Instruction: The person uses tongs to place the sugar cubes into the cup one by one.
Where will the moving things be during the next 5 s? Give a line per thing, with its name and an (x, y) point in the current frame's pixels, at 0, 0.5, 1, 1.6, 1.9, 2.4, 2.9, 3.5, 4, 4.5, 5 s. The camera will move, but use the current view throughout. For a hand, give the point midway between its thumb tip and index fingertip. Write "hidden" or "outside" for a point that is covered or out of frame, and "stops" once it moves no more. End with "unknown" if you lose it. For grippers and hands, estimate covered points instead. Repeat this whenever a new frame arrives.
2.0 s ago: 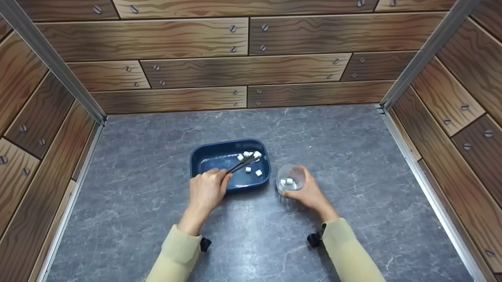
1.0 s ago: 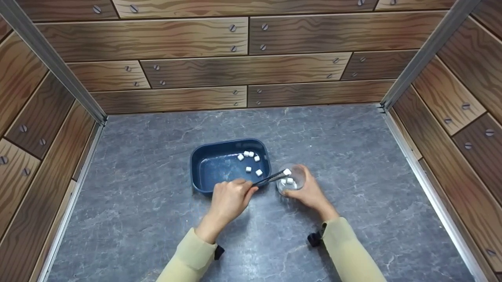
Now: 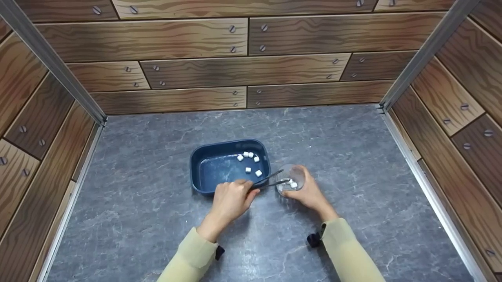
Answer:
black tongs: (269, 180) (245, 180) (235, 175) (234, 176) (235, 176) (237, 175) (237, 173) (236, 173) (236, 172) (239, 169) (255, 171)
white sugar cube: (248, 170) (248, 170) (248, 170) (248, 170) (248, 170) (248, 170) (248, 170) (247, 168) (248, 167) (254, 161) (272, 162)
left hand: (262, 192) (247, 186) (233, 185) (230, 187) (232, 186) (233, 185) (233, 183) (232, 182) (232, 183) (236, 182) (247, 185)

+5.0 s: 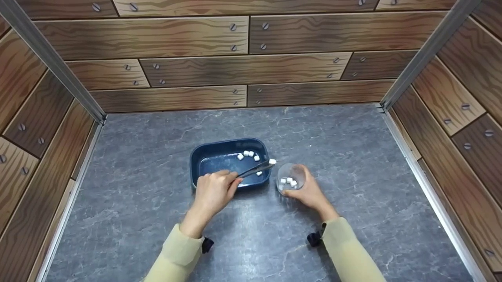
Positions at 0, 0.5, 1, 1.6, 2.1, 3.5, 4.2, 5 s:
black tongs: (255, 170) (263, 174) (272, 178) (250, 172) (241, 176) stops
white sugar cube: (272, 161) (281, 167) hidden hidden hidden hidden hidden hidden
left hand: (247, 184) (255, 186) (264, 188) (247, 182) (239, 186) stops

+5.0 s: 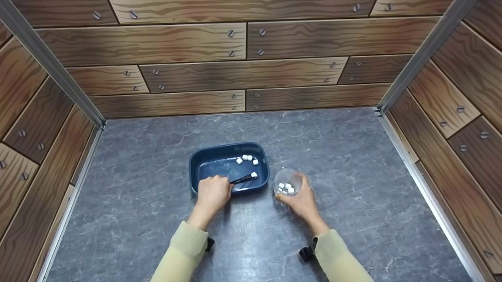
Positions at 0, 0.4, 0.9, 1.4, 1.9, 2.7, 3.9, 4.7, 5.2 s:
black tongs: (242, 179) (239, 179) (238, 172) (260, 177) (268, 182) (259, 181) (221, 176) (219, 177) (225, 173)
white sugar cube: (254, 175) (252, 173) (253, 164) (277, 169) (285, 174) hidden hidden hidden hidden
left hand: (237, 189) (234, 189) (233, 187) (251, 189) (258, 195) (254, 192) (218, 190) (216, 190) (222, 184)

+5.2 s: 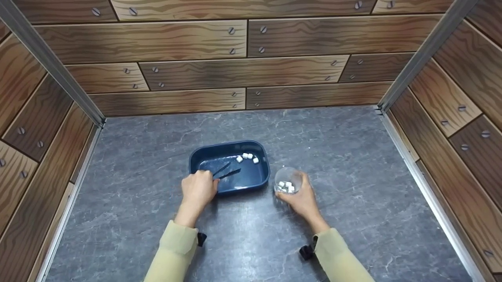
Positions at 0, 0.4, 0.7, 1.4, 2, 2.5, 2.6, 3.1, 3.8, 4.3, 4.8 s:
black tongs: (225, 172) (229, 168) (231, 167) (230, 166) (229, 167) (229, 166) (229, 166) (234, 166) (249, 168) (260, 172) (256, 171)
clear plastic cup: (287, 182) (287, 182) (287, 182) (287, 182) (288, 182) (288, 182) (287, 182) (287, 178) (286, 170) stops
white sugar cube: (239, 159) (239, 159) (239, 159) (240, 158) (240, 160) (241, 157) (242, 157) (248, 156) (265, 158) (277, 162) hidden
left hand: (223, 183) (226, 181) (227, 180) (227, 179) (227, 180) (227, 180) (227, 180) (231, 180) (244, 182) (255, 185) (252, 183)
right hand: (292, 185) (292, 185) (292, 185) (293, 185) (292, 185) (293, 185) (293, 184) (293, 180) (291, 173) stops

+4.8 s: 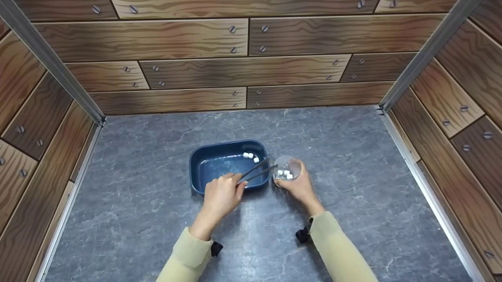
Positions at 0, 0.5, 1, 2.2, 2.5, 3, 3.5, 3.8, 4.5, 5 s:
black tongs: (256, 171) (240, 167) (240, 168) (244, 165) (244, 165) (245, 165) (245, 166) (241, 166) (237, 164) (243, 161)
left hand: (252, 183) (237, 180) (235, 181) (239, 176) (240, 176) (242, 175) (239, 177) (238, 178) (234, 176) (239, 176)

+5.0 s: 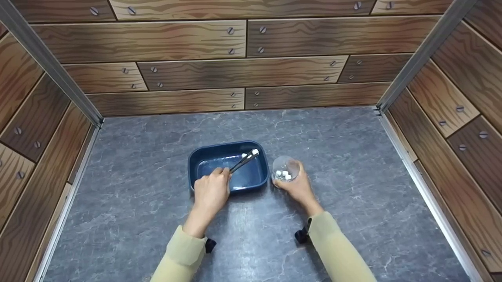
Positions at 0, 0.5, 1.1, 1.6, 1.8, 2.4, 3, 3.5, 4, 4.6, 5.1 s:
black tongs: (242, 162) (260, 167) (270, 170) (252, 165) (245, 165) (237, 166) (233, 162) stops
white sugar cube: (255, 152) (275, 158) hidden hidden hidden hidden hidden hidden hidden hidden hidden
left hand: (238, 177) (253, 182) (262, 183) (248, 178) (242, 176) (235, 180) (232, 176) stops

